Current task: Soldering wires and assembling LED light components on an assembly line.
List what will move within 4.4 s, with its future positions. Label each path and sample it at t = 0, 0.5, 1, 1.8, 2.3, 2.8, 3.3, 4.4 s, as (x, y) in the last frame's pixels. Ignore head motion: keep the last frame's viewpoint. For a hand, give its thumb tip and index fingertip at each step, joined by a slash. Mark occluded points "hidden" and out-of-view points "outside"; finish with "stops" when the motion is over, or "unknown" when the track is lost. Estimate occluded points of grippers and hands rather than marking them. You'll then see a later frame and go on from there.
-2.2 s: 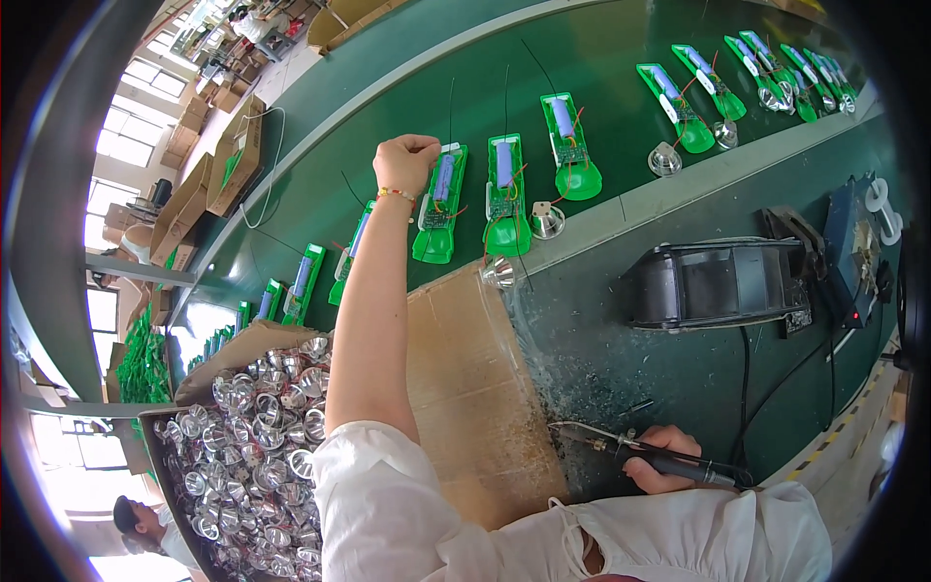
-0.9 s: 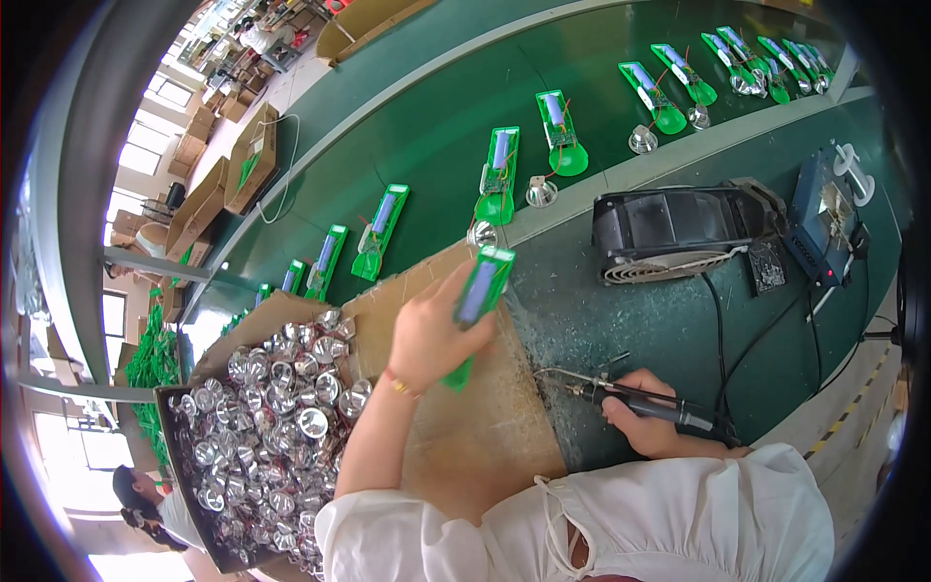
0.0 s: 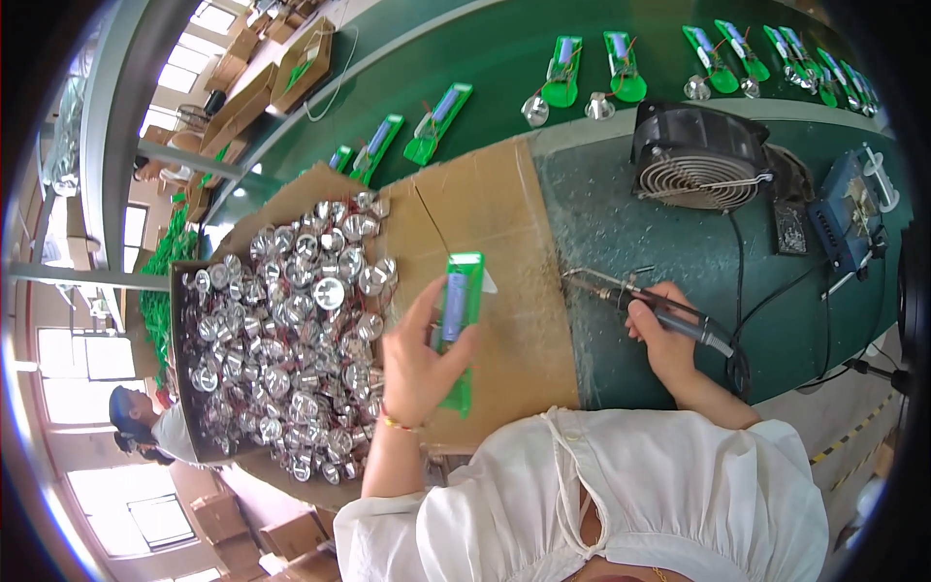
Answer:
soldering iron with solder feeder: (662, 310) (673, 308) (660, 335) (634, 383) (627, 369) (635, 367) (641, 376) (631, 379)
green lamp housing with battery: (460, 329) (521, 315) stops
silver LED reflector cup: hidden (376, 279) (407, 315) (490, 407) hidden hidden hidden hidden
left hand: (471, 334)/(446, 285) (429, 291)/(398, 283) (421, 318)/(422, 330) (502, 366)/(505, 367) (515, 358)/(511, 365) (514, 357)/(510, 365) (525, 393)/(522, 382) (521, 361)/(516, 361)
right hand: (631, 303)/(637, 301) (651, 296)/(651, 295) unknown

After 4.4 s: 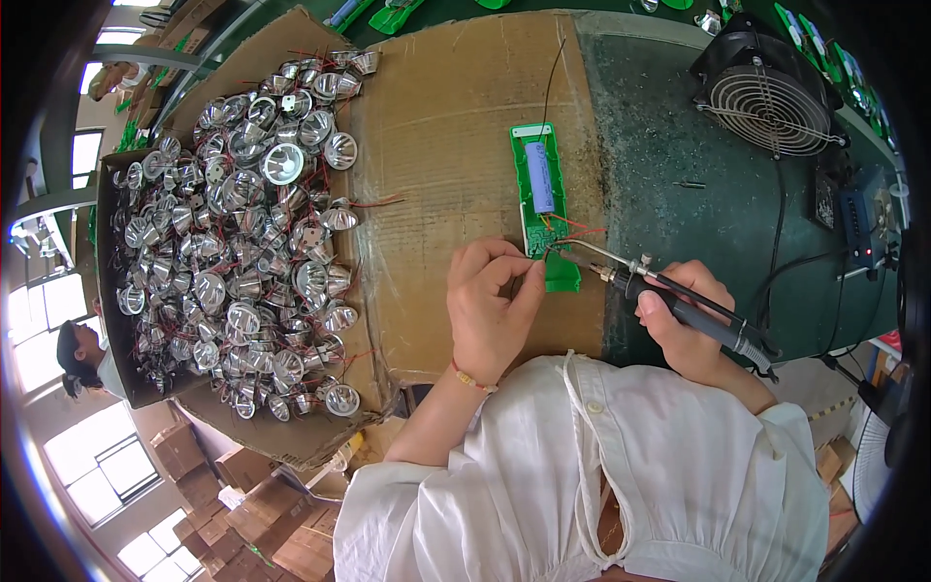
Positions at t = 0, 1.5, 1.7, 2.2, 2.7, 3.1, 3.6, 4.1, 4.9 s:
soldering iron with solder feeder: (678, 307) (707, 266) (710, 264) (714, 253) (686, 285) (672, 271) (677, 269) (668, 261) (673, 262)
green lamp housing with battery: hidden outside (526, 3) (536, 174) stops
left hand: (535, 265)/(530, 265) (534, 11)/(503, 5) (527, 37)/(502, 32) (400, 206)/(382, 189) (511, 232)/(507, 234) (525, 233)/(517, 234) stops
right hand: (641, 297)/(651, 282) (676, 251)/(684, 246) (681, 247)/(688, 243) (698, 240)/(699, 236) (650, 269)/(660, 258) (634, 255)/(643, 244) (645, 250)/(651, 243) (631, 242)/(638, 236) (635, 244)/(642, 240)

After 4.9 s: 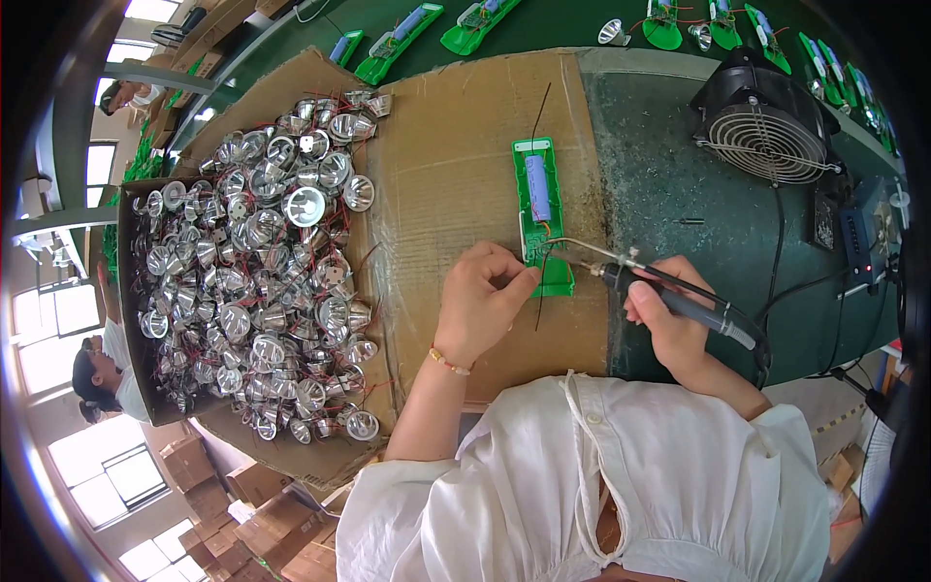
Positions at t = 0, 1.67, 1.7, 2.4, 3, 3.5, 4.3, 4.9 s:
soldering iron with solder feeder: (669, 298) (697, 267) (698, 267) (697, 267) (700, 274) (699, 278) (673, 323) (665, 334)
green lamp housing with battery: (480, 22) (514, 69) (516, 85) (541, 255) stops
silver LED reflector cup: hidden hidden hidden hidden (401, 253) (438, 235) stops
left hand: (532, 274)/(524, 279) (512, 110)/(493, 66) (519, 135)/(496, 89) (374, 264)/(358, 251) (416, 266)/(381, 239) (391, 263)/(385, 253) (515, 296)/(509, 295) (533, 299)/(526, 307)
right hand: (633, 283)/(640, 278) (661, 244)/(667, 247) (664, 244)/(669, 247) (668, 250)/(672, 251) (668, 255)/(673, 256) (670, 255)/(674, 255) (641, 319)/(653, 303) (633, 324)/(642, 313)

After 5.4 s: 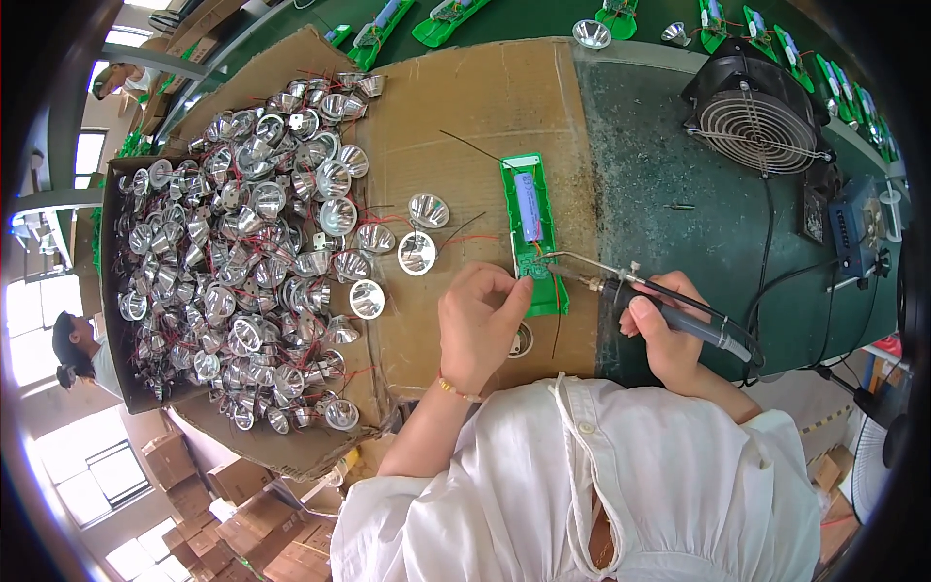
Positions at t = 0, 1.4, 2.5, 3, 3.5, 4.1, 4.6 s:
soldering iron with solder feeder: (669, 313) (681, 320) (687, 322) (678, 327) stops
left hand: (522, 277)/(514, 291) (505, 282)/(499, 279) (527, 312)/(525, 300) (528, 291)/(522, 290) (536, 290)/(529, 292) (539, 296)/(528, 296) (543, 288)/(531, 291)
right hand: (632, 299)/(638, 291) (634, 303)/(641, 296) (639, 307)/(646, 298) (642, 315)/(649, 303) stops

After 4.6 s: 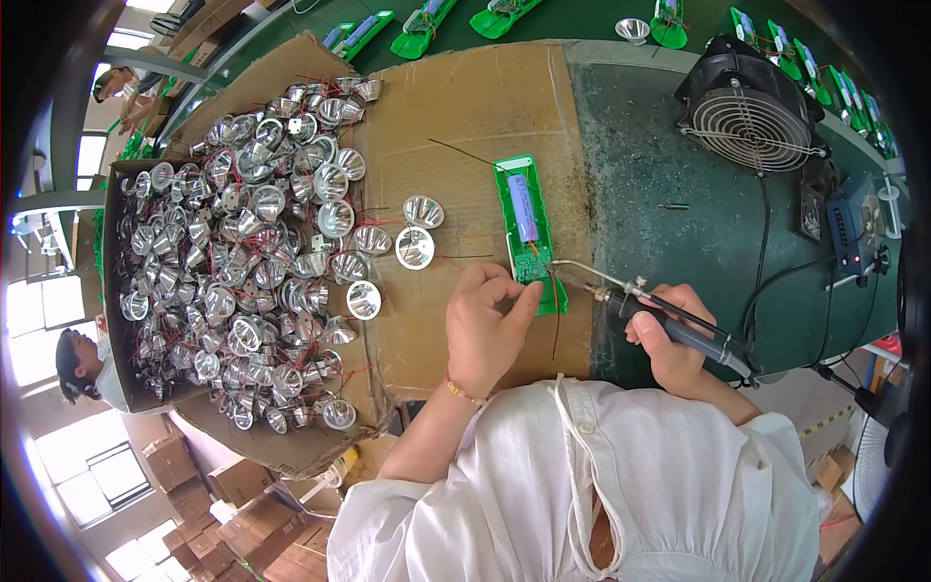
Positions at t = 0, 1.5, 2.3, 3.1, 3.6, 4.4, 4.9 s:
soldering iron with solder feeder: (666, 323) (677, 271) (683, 266) (686, 265) (690, 270) (701, 266) (705, 267)
green lamp housing with battery: (503, 13) (529, 15) (517, 88) (469, 163) (460, 227) (519, 299) (528, 314)
left hand: (534, 285)/(523, 288) (516, 54)/(507, 18) (516, 66)/(451, 24) (464, 79)/(476, 73) (495, 142)/(491, 147) (505, 196)/(536, 215) (504, 218)/(525, 221)
right hand: (635, 315)/(643, 304) (642, 255)/(650, 249) (647, 245)/(655, 247) (652, 245)/(657, 242) (656, 248)/(661, 250) (672, 243)/(671, 243) (677, 242)/(675, 244)

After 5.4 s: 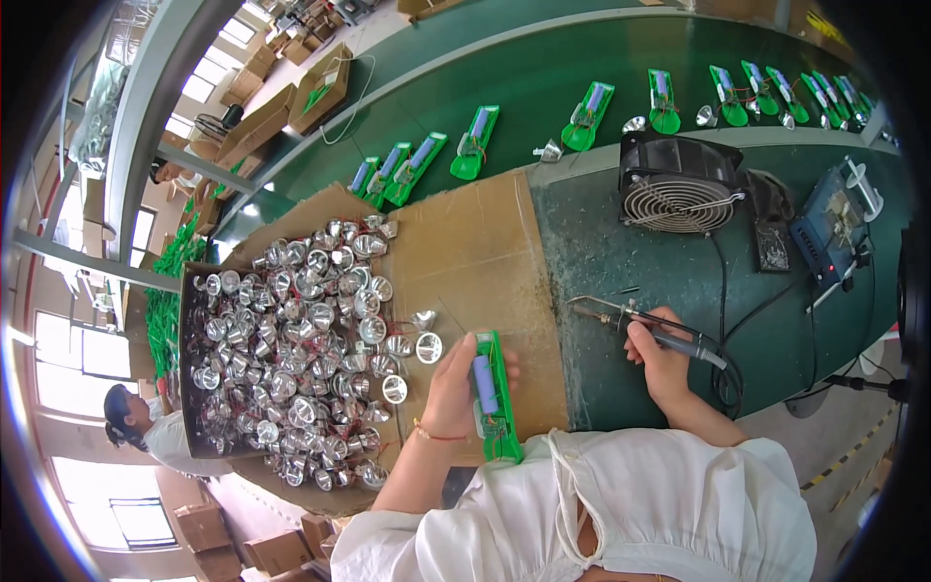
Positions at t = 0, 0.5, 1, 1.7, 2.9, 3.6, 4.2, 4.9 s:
soldering iron with solder feeder: (662, 335) (664, 335) (662, 345) (666, 338) (663, 337) (667, 337) (667, 331) (622, 344)
green lamp housing with battery: (492, 396) (493, 322) (511, 287) stops
small white plastic strip: (537, 151) (537, 151) (537, 151) (484, 186) (497, 243) (523, 232) stops
left hand: (477, 339)/(493, 342) (508, 298)/(487, 280) (528, 155)/(527, 138) (481, 199)/(479, 168) (486, 238)/(480, 223) (512, 226)/(505, 212) (443, 321)/(438, 308) (507, 322)/(502, 326)
right hand: (631, 324)/(636, 323) (632, 324)/(635, 324) (632, 334)/(638, 331) (640, 326)/(643, 326) (636, 325)/(639, 323) (637, 326)/(640, 324) (646, 319)/(647, 318) (581, 338)/(591, 331)

